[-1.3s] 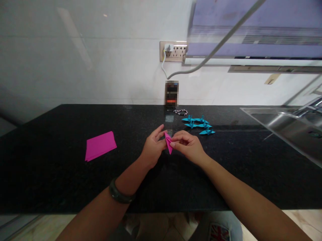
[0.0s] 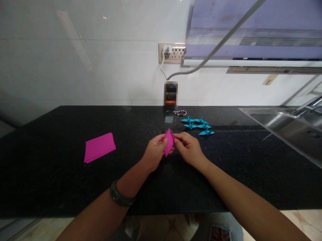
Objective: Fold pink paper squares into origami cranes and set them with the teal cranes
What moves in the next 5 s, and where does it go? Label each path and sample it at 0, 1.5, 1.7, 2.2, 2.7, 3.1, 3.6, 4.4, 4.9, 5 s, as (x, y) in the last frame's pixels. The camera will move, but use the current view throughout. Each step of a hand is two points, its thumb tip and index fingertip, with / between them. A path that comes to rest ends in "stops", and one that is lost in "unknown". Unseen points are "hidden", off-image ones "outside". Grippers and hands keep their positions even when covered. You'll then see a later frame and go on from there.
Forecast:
left hand: (171, 140)/(172, 136) (173, 141)/(173, 140) (173, 141)/(174, 141) (173, 141)/(173, 140) (173, 141)/(173, 139) (172, 140)/(173, 139) (172, 141)/(173, 139) (172, 140)/(174, 138) (164, 132)/(172, 135) (165, 133)/(172, 136)

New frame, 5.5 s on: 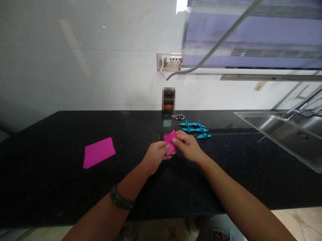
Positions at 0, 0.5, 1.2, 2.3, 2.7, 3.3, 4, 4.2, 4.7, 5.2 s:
partly folded pink origami paper: (170, 143) (165, 140) (168, 138) (169, 147) (169, 146) (171, 141) (175, 139) (173, 142) stops
left hand: (172, 144)/(175, 146) (168, 142)/(168, 140) (170, 144)/(172, 140) (172, 148)/(170, 141) (169, 145)/(170, 148) (173, 147)/(173, 150) (167, 142)/(169, 143) (166, 140)/(171, 144) (170, 142)/(172, 145) (170, 143)/(171, 147)
right hand: (173, 139)/(170, 144) (167, 154)/(161, 142) (171, 144)/(166, 140) (171, 146)/(171, 147) (171, 145)/(174, 150) (173, 141)/(172, 143) (176, 136)/(175, 140) (172, 141)/(171, 143) (171, 142)/(173, 143) (172, 143)/(171, 146)

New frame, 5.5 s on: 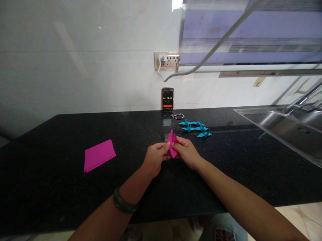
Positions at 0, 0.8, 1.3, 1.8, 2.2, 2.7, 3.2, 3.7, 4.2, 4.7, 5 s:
partly folded pink origami paper: (173, 144) (171, 143) (170, 144) (169, 147) (168, 146) (162, 142) (166, 146) (168, 147) (169, 149) (166, 144) (169, 144)
left hand: (171, 143)/(172, 148) (168, 141)/(169, 144) (169, 144)/(169, 145) (170, 145)/(170, 146) (169, 144)/(170, 143) (162, 140)/(163, 140) (168, 144)/(167, 143) (169, 145)/(170, 144) (170, 143)/(170, 146) (166, 140)/(164, 141) (168, 144)/(164, 142)
right hand: (172, 144)/(167, 143) (171, 143)/(168, 142) (171, 143)/(169, 144) (171, 143)/(166, 145) (169, 146)/(166, 144) (168, 147)/(167, 144) (172, 140)/(169, 144) (170, 143)/(170, 145) (171, 144)/(172, 147) (171, 142)/(173, 149) (173, 142)/(172, 141)

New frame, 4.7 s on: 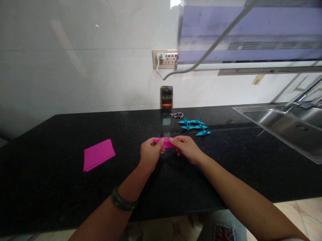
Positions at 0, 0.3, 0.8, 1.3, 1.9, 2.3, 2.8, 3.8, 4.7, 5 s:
left hand: (165, 139)/(164, 140) (167, 143)/(164, 140) (169, 142)/(167, 138) (170, 145)/(169, 139) (169, 141)/(172, 144) (166, 140)/(168, 141) (168, 141)/(169, 142) (167, 142)/(168, 141) (165, 140)/(163, 138) (165, 139)/(162, 133)
right hand: (170, 141)/(172, 148) (172, 140)/(171, 140) (171, 141)/(170, 141) (174, 137)/(172, 138) (174, 137)/(171, 138) (171, 140)/(168, 140) (171, 140)/(168, 141) (173, 137)/(170, 143) (169, 143)/(170, 145) (169, 145)/(167, 148)

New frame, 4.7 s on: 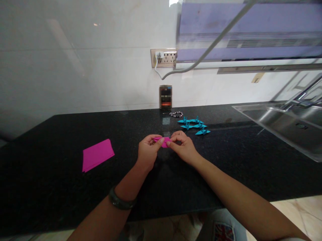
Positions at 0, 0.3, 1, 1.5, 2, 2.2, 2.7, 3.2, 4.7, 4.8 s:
partly folded pink origami paper: (164, 142) (163, 142) (164, 145) (158, 141) (162, 142) (162, 142) (163, 143) (164, 144) (160, 142) (159, 142)
left hand: (164, 139)/(162, 137) (164, 139)/(161, 132) (165, 139)/(165, 142) (157, 135)/(157, 138) (164, 139)/(164, 140) (163, 137)/(164, 141) (162, 137)/(163, 140) (164, 138)/(164, 141) (157, 134)/(158, 140) (157, 134)/(158, 139)
right hand: (168, 143)/(170, 144) (168, 144)/(166, 148) (168, 145)/(169, 151) (168, 150)/(167, 152) (164, 147)/(165, 151) (164, 149)/(167, 153) (163, 149)/(166, 153) (164, 149)/(167, 153) (162, 149)/(165, 156) (163, 149)/(165, 155)

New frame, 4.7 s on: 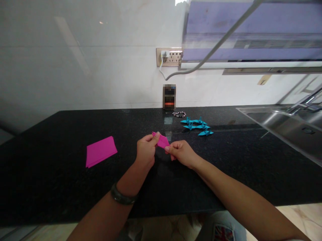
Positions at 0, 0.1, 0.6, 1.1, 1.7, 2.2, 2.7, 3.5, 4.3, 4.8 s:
partly folded pink origami paper: (162, 141) (162, 141) (167, 142) (168, 138) (167, 142) (166, 141) (166, 141) (166, 142) (168, 139) (169, 139)
left hand: (160, 133)/(160, 139) (160, 133)/(161, 138) (168, 139)/(168, 139) (169, 141)/(168, 141) (168, 139)/(167, 139) (166, 137)/(167, 139) (166, 138)/(168, 140) (168, 139)/(169, 142) (169, 140)/(170, 141) (170, 142)/(170, 143)
right hand: (165, 148)/(167, 155) (165, 148)/(167, 154) (171, 141)/(171, 142) (172, 140)/(171, 142) (172, 140)/(171, 142) (169, 147)/(168, 142) (169, 147)/(167, 144) (170, 143)/(170, 145) (171, 142)/(173, 131) (171, 142)/(173, 134)

